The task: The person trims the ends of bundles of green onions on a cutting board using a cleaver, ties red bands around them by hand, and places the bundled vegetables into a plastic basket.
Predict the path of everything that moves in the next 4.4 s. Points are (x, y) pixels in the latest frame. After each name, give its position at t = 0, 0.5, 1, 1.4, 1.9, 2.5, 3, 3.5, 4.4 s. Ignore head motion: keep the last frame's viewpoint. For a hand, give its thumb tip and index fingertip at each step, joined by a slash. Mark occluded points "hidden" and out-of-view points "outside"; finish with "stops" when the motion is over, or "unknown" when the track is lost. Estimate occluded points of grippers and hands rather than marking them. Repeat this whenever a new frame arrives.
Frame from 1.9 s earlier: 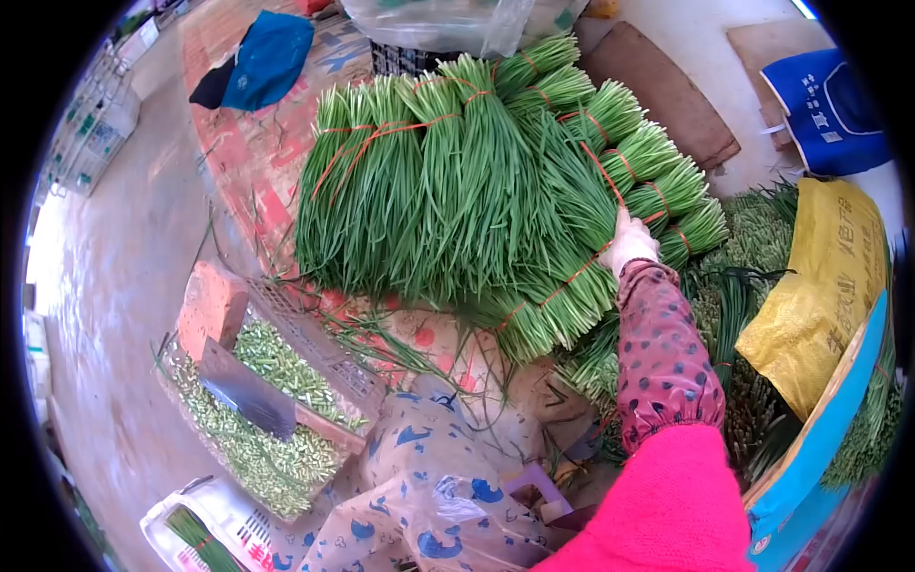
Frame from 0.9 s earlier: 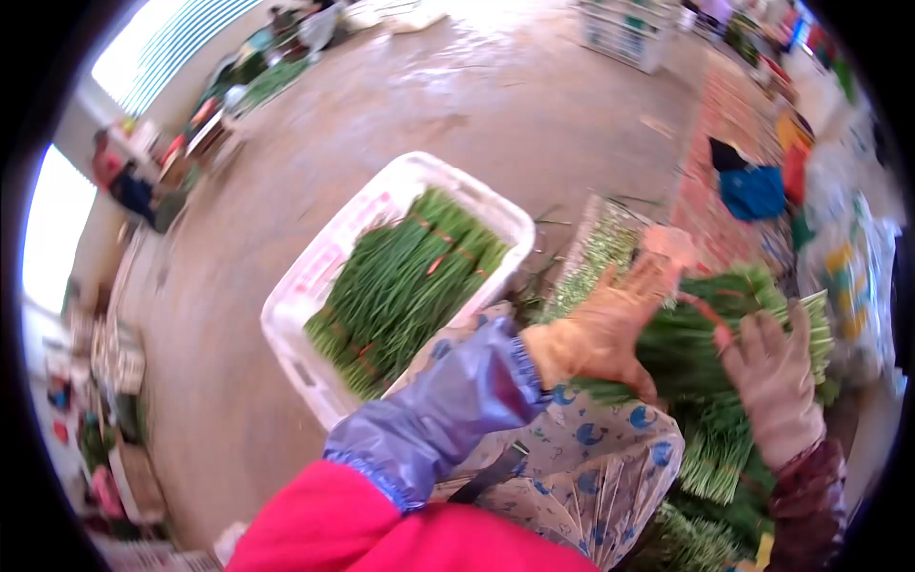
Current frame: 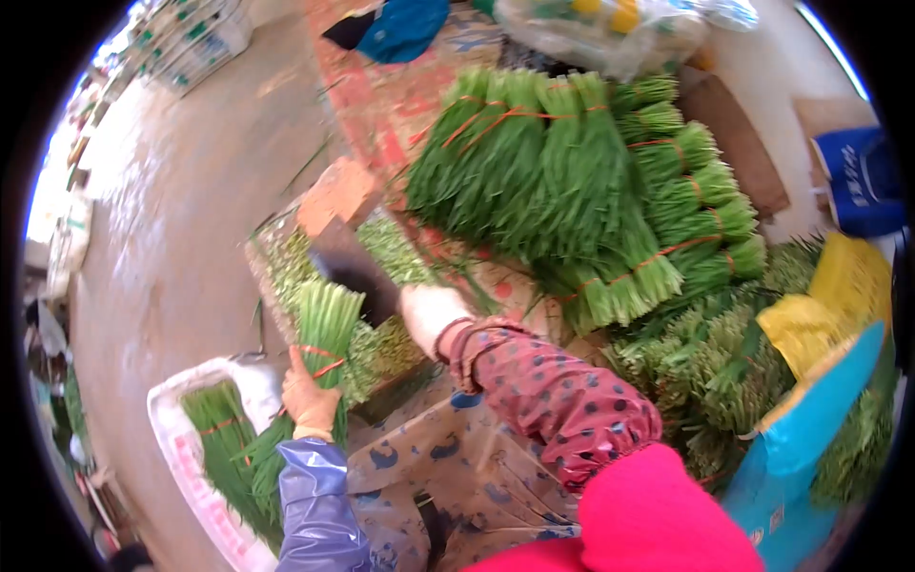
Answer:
bundle of green onions tied with a red band: (307, 389) (288, 400) (285, 413) (283, 418) (287, 399) (295, 382) (306, 487) outside (320, 569)
cleaver with a wooden handle: (365, 279) (352, 275) (353, 278) (347, 293) (318, 287) (339, 288) (329, 330) stops
left hand: (330, 395)/(281, 352) (363, 340)/(284, 299) (359, 325)/(281, 294) (354, 323)/(323, 314) (350, 323)/(323, 310) (321, 380)/(264, 342) (319, 539)/(265, 527) outside/(279, 561) outside/(290, 567)
right hand: (411, 317)/(409, 307) (374, 303)/(385, 291) (403, 306)/(412, 298) (398, 315)/(408, 306) (365, 305)/(378, 300) (385, 300)/(383, 287) (321, 506)/(293, 500) outside (386, 515)/(376, 503)

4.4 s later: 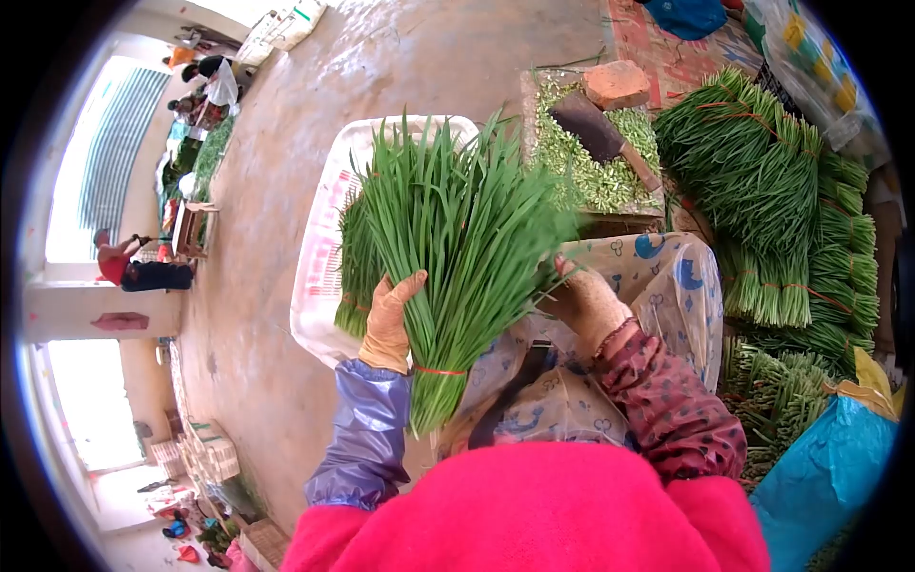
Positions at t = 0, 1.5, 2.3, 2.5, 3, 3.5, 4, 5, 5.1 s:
bundle of green onions tied with a red band: (450, 272) (430, 276) (532, 312) (543, 308) (517, 297) (514, 296) (519, 291) (501, 289) (497, 280)
left hand: (418, 275)/(420, 256) (401, 283)/(394, 255) (509, 304)/(493, 235) (518, 286)/(516, 257) (481, 270)/(492, 260) (480, 272)/(490, 258) (489, 274)/(494, 257) (485, 265)/(489, 252) (480, 258)/(484, 245)
right hand: (556, 262)/(546, 258) (501, 322)/(486, 293) (546, 310)/(536, 276) (596, 267)/(598, 228) (651, 298)/(647, 289) (593, 311)/(596, 322) (606, 272)/(606, 263) (541, 349)/(516, 298) (533, 346)/(496, 291)

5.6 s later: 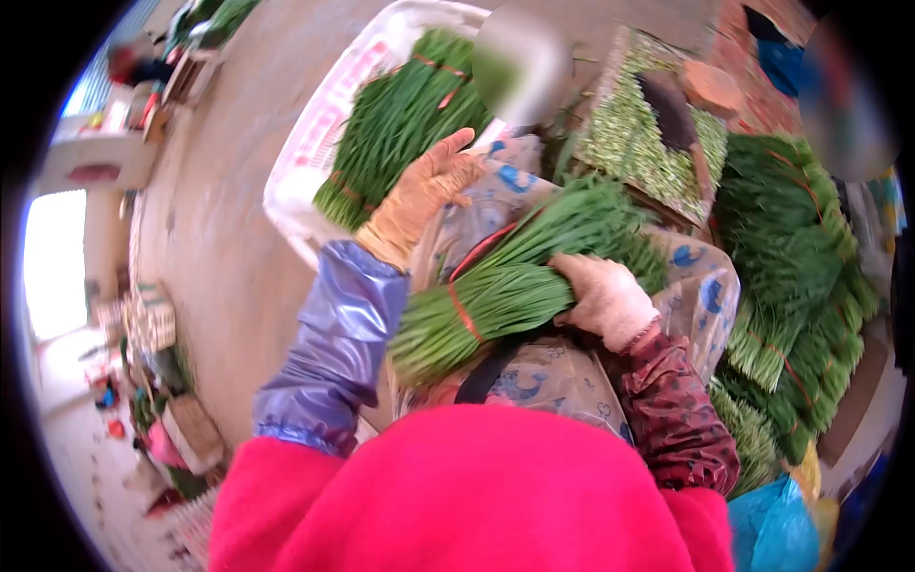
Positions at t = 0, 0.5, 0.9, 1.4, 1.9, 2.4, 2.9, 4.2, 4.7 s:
bundle of green onions tied with a red band: (522, 290) (499, 198) (506, 202) (538, 190) (546, 232) (554, 225) (599, 215) (455, 180) (456, 193)
left hand: (472, 170)/(472, 147) (429, 280)/(434, 196) (448, 255)/(518, 147) (497, 250)/(539, 143) (457, 148)/(446, 92) (497, 134)/(501, 75) (501, 260)/(513, 252) (341, 164)/(369, 138) (359, 170)/(384, 144)
right hand: (562, 316)/(556, 266) (556, 295)/(547, 239) (547, 304)/(527, 258) (564, 307)/(566, 199) (565, 322)/(558, 254) (575, 317)/(566, 252) (597, 293)/(602, 238) (619, 223)/(635, 223) (690, 142)/(674, 149)

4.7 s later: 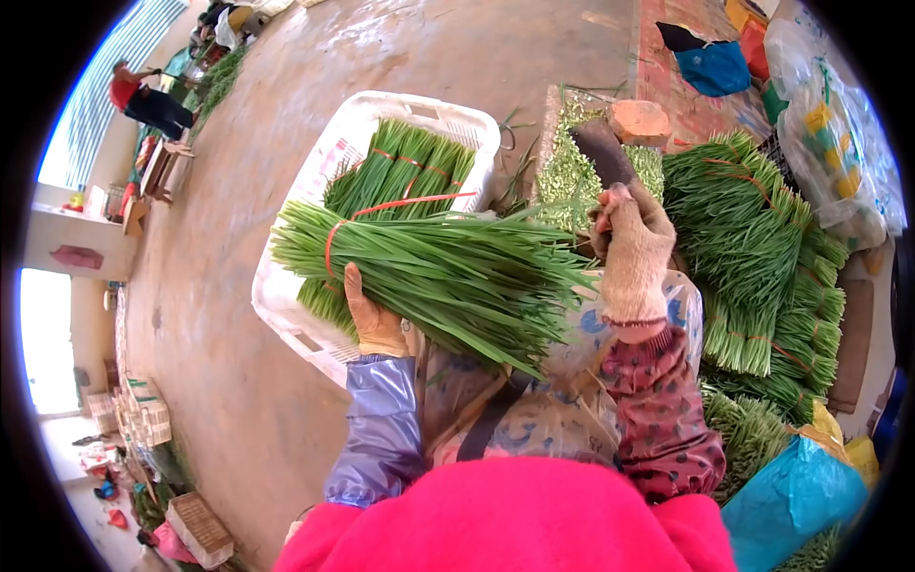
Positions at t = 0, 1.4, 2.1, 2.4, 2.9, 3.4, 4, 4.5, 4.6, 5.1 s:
bundle of green onions tied with a red band: (429, 275) (453, 274) (420, 237) (435, 200) (488, 241) (493, 211) (474, 221) (456, 227) (457, 229) (502, 274)
left hand: (344, 264)/(361, 239) (395, 303)/(423, 226) (390, 240)/(407, 203) (378, 186)/(391, 157) (374, 219)/(401, 211) (372, 221)/(403, 200) (377, 229)/(392, 201) (416, 231)/(409, 182) (418, 234)/(408, 184) (419, 286)/(458, 246)
right hand: (611, 186)/(599, 197) (501, 346)/(496, 284) (568, 345)/(569, 296) (620, 297)/(658, 216) (666, 295)/(668, 272) (528, 319)/(541, 260) (519, 347)/(504, 294) (602, 357)/(608, 343) (599, 357)/(607, 345) (518, 339)/(534, 309)

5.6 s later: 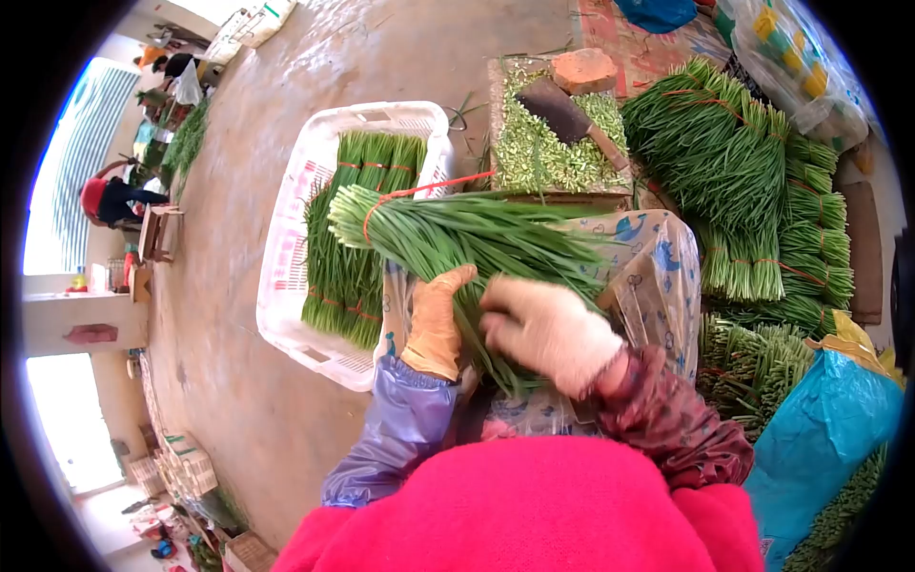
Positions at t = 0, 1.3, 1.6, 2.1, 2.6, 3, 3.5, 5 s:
bundle of green onions tied with a red band: (457, 257) (437, 290) (440, 289) (444, 286) (442, 287) (442, 285) (442, 286) (447, 276)
left hand: (472, 270)/(473, 259) (418, 293)/(426, 285) (425, 292)/(432, 284) (425, 293)/(430, 283) (434, 291)/(442, 276) (432, 296)/(440, 284) (430, 298)/(439, 282) (449, 313)/(422, 264)
right hand: (498, 338)/(491, 306) (493, 296)/(492, 283) (498, 295)/(502, 265) (512, 285)/(483, 264) (492, 293)/(500, 275) (493, 297)/(499, 273) (497, 288)/(495, 275) (591, 186)/(583, 171)

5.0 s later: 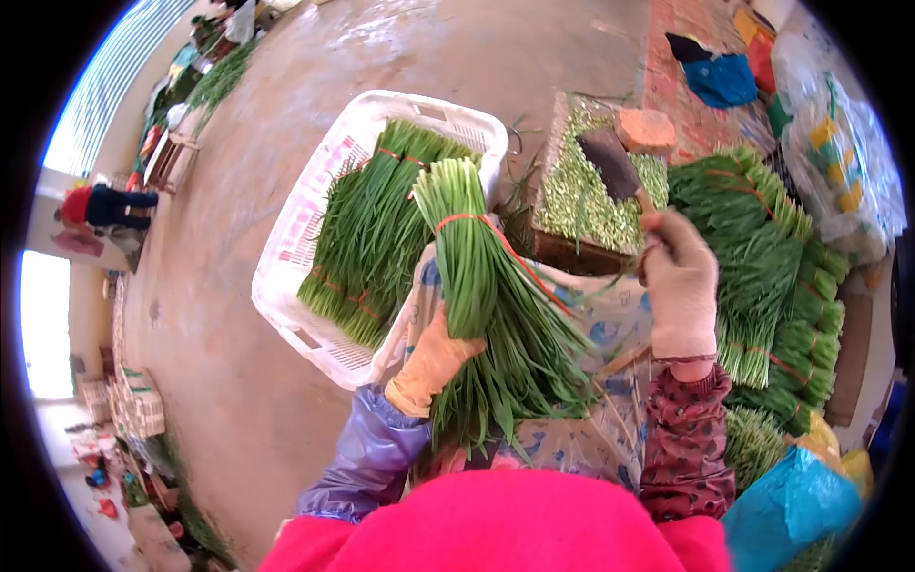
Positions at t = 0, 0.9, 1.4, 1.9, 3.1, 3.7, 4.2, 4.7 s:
bundle of green onions tied with a red band: (486, 300) (560, 186) (623, 253) hidden hidden hidden hidden hidden
left hand: (481, 338)/(461, 282) (452, 314)/(429, 247) (577, 248)/(585, 191) (733, 343)/(776, 227) (531, 322)/(538, 283) (553, 311)/(553, 279) (551, 311)/(547, 281) (589, 294)/(577, 225)
right hand: (651, 253)/(647, 237) (585, 140)/(599, 106) (649, 298)/(714, 145) unknown

